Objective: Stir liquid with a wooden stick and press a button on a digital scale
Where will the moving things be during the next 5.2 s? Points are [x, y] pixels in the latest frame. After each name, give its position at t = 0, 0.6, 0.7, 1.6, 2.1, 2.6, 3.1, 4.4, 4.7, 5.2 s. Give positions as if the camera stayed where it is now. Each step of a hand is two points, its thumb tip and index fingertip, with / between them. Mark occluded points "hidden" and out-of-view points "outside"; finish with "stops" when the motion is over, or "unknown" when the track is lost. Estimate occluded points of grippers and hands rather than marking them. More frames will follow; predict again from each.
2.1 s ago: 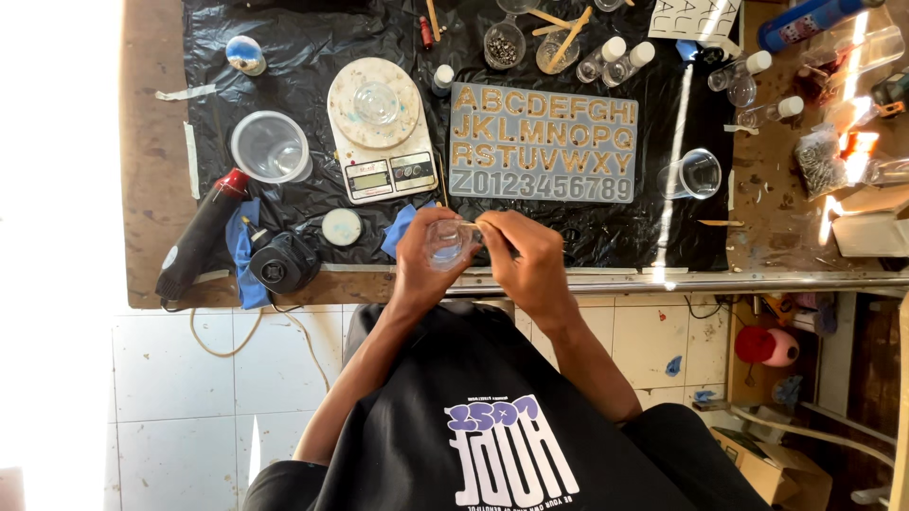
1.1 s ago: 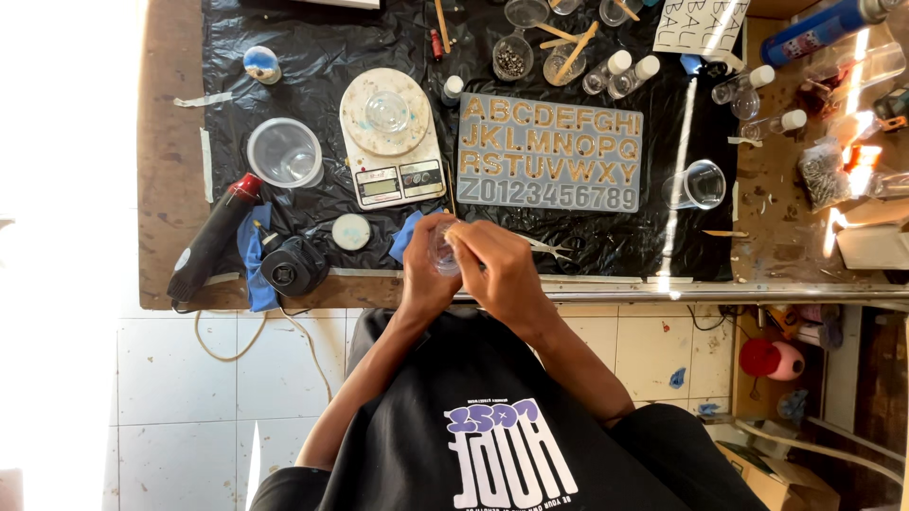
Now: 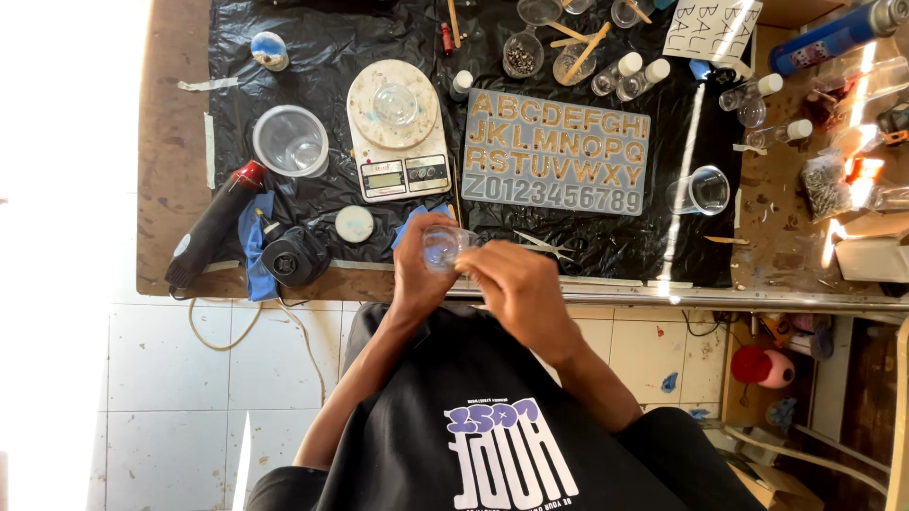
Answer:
small clear plastic cup: [445, 247] [448, 247] [450, 248] [462, 255] [462, 254] [451, 253] [446, 251] [440, 251] [434, 252] [442, 254]
wooden stirring stick: [457, 263] [471, 239] [460, 233] [488, 247] [486, 236] [463, 237] [451, 238] [466, 239] [429, 279] [421, 289]
left hand: [469, 250]/[448, 221] [479, 249]/[450, 221] [482, 254]/[457, 224] [489, 260]/[469, 233] [488, 260]/[464, 230] [481, 256]/[459, 227] [481, 257]/[456, 224] [469, 250]/[440, 223] [466, 254]/[435, 228] [469, 264]/[444, 233]
right hand: [459, 265]/[451, 268] [482, 240]/[475, 243] [466, 233]/[457, 236] [499, 240]/[490, 246] [498, 233]/[488, 238] [473, 239]/[459, 245] [461, 240]/[449, 244] [478, 232]/[467, 235] [431, 283]/[424, 286] [426, 291]/[419, 297]

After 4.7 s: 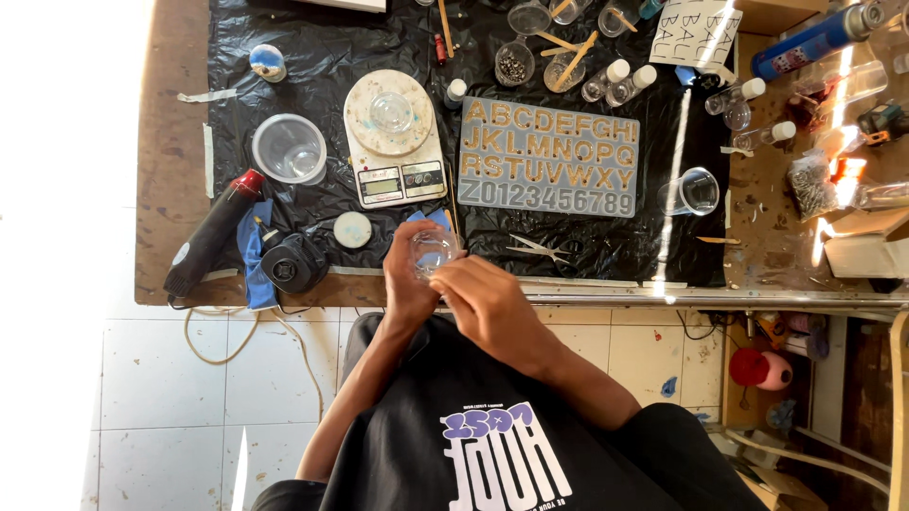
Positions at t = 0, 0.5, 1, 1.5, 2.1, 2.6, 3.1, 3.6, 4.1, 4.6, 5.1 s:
wooden stirring stick: [430, 278] [422, 288] [425, 272] [464, 264] [451, 276] [437, 268] [432, 253] [454, 243] [460, 252] [442, 272] [439, 271]
left hand: [465, 256]/[434, 230] [468, 266]/[444, 235] [458, 265]/[433, 233] [465, 275]/[448, 239] [465, 275]/[448, 237] [465, 272]/[449, 237] [464, 267]/[444, 232] [469, 265]/[448, 231] [467, 261]/[446, 229] [463, 265]/[442, 231] [475, 274]/[456, 238]
right hand: [432, 282]/[425, 285] [427, 290]/[420, 297] [425, 273]/[420, 278] [473, 261]/[468, 264] [454, 276]/[446, 276] [441, 273]/[440, 274] [437, 255]/[430, 258] [457, 243]/[448, 242] [469, 250]/[462, 253] [443, 273]/[440, 276] [448, 274]/[438, 274]

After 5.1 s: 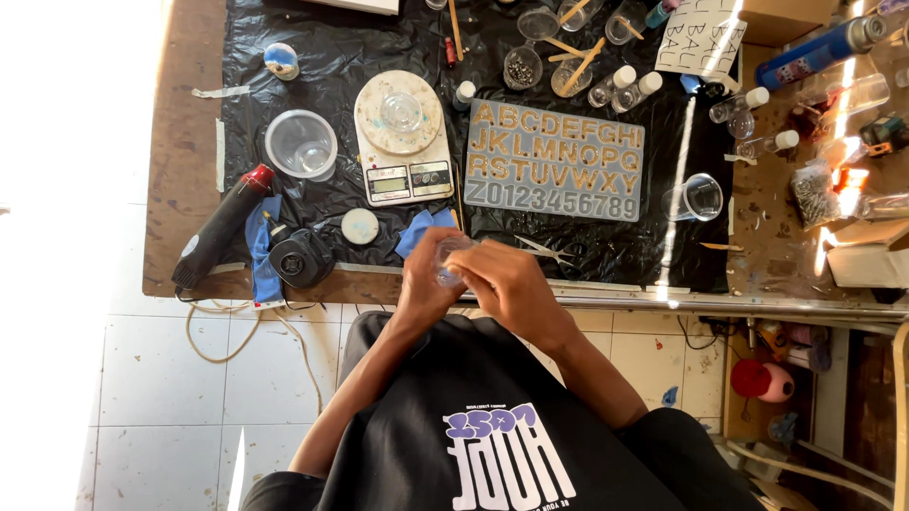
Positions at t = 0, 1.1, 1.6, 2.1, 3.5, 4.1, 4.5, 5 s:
wooden stirring stick: [445, 264] [477, 272] [458, 281] [450, 274] [450, 250] [459, 251] [458, 256] [467, 250]
right hand: [454, 267]/[444, 267] [480, 271]/[473, 275] [463, 279]/[451, 281] [453, 277]/[447, 282] [464, 253]/[454, 256] [463, 249]/[457, 256] [464, 254]/[452, 260] [471, 249]/[464, 252]

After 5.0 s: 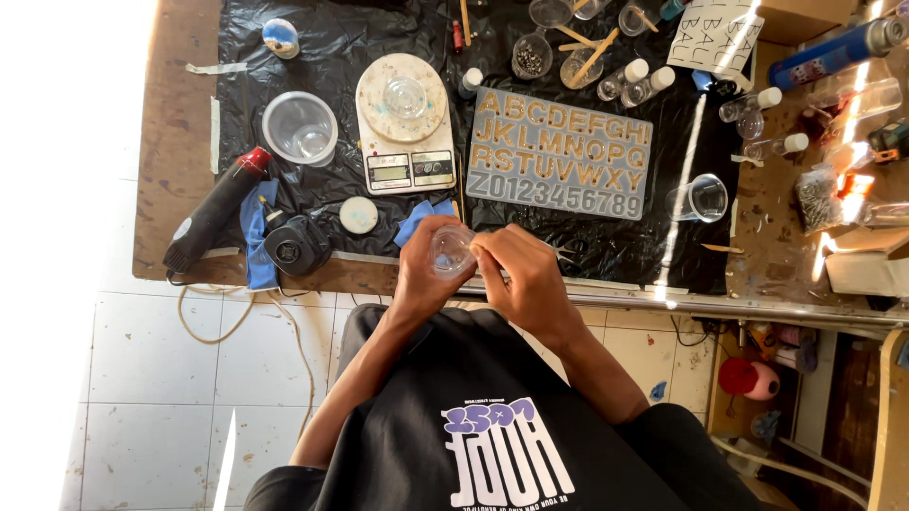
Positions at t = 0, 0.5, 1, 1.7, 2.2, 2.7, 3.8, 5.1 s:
wooden stirring stick: [470, 247] [462, 252] [461, 253] [450, 249] [470, 229] [468, 246] [463, 240] [453, 261]
right hand: [475, 246]/[467, 248] [466, 246]/[460, 255] [462, 254]/[455, 258] [451, 244]/[442, 249] [475, 233]/[467, 236] [473, 246]/[466, 252] [472, 242]/[460, 250] [455, 264]/[444, 264]

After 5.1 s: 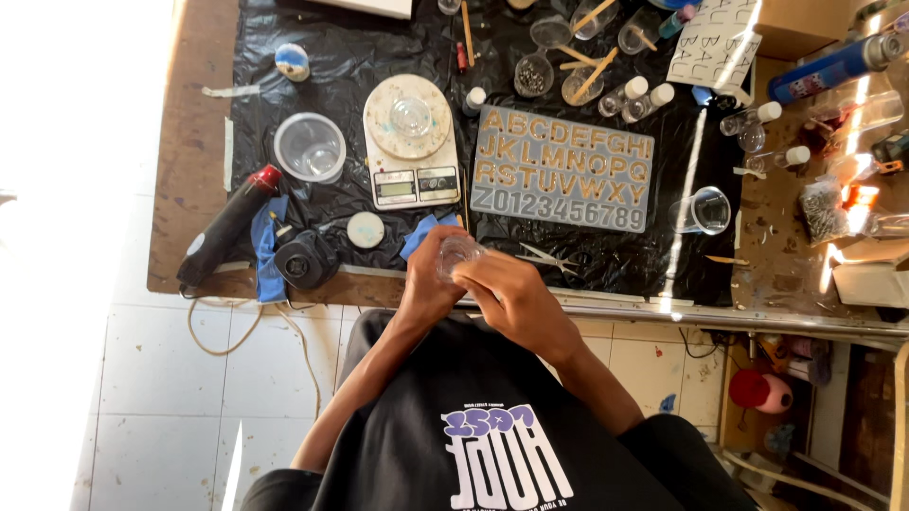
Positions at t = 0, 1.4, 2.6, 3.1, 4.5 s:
wooden stirring stick: [456, 275] [490, 248] [473, 278] [475, 258] [477, 258]
right hand: [458, 279]/[447, 278] [497, 246]/[491, 251] [474, 280]/[468, 283] [483, 262]/[472, 266] [489, 262]/[478, 262]

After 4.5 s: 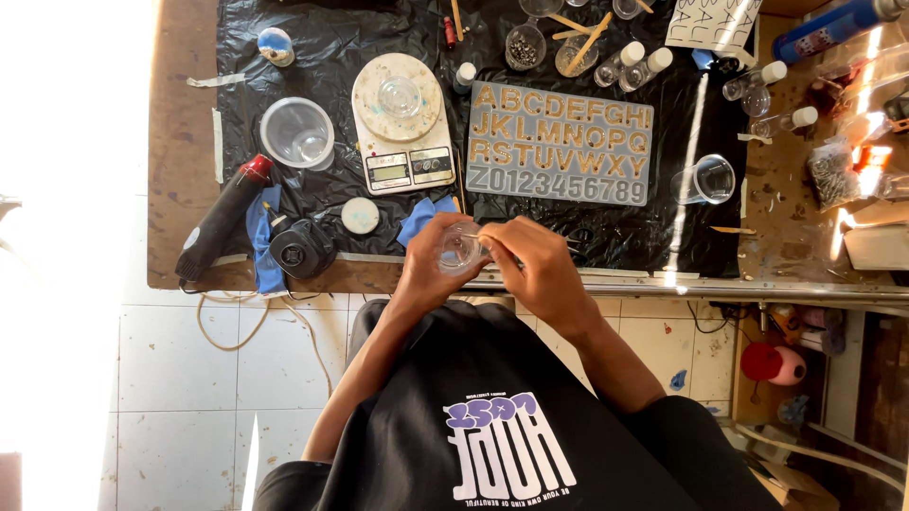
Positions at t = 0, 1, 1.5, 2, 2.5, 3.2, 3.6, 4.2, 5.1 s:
wooden stirring stick: [472, 236] [463, 235] [454, 246] [451, 259] [453, 270] [484, 249] [494, 223] [500, 222] [466, 244]
right hand: [484, 239]/[472, 240] [470, 240]/[458, 240] [458, 254]/[450, 259] [456, 262]/[454, 267] [460, 286]/[460, 292] [501, 241]/[494, 248] [508, 214]/[503, 221] [523, 208]/[514, 214] [479, 250]/[471, 255]

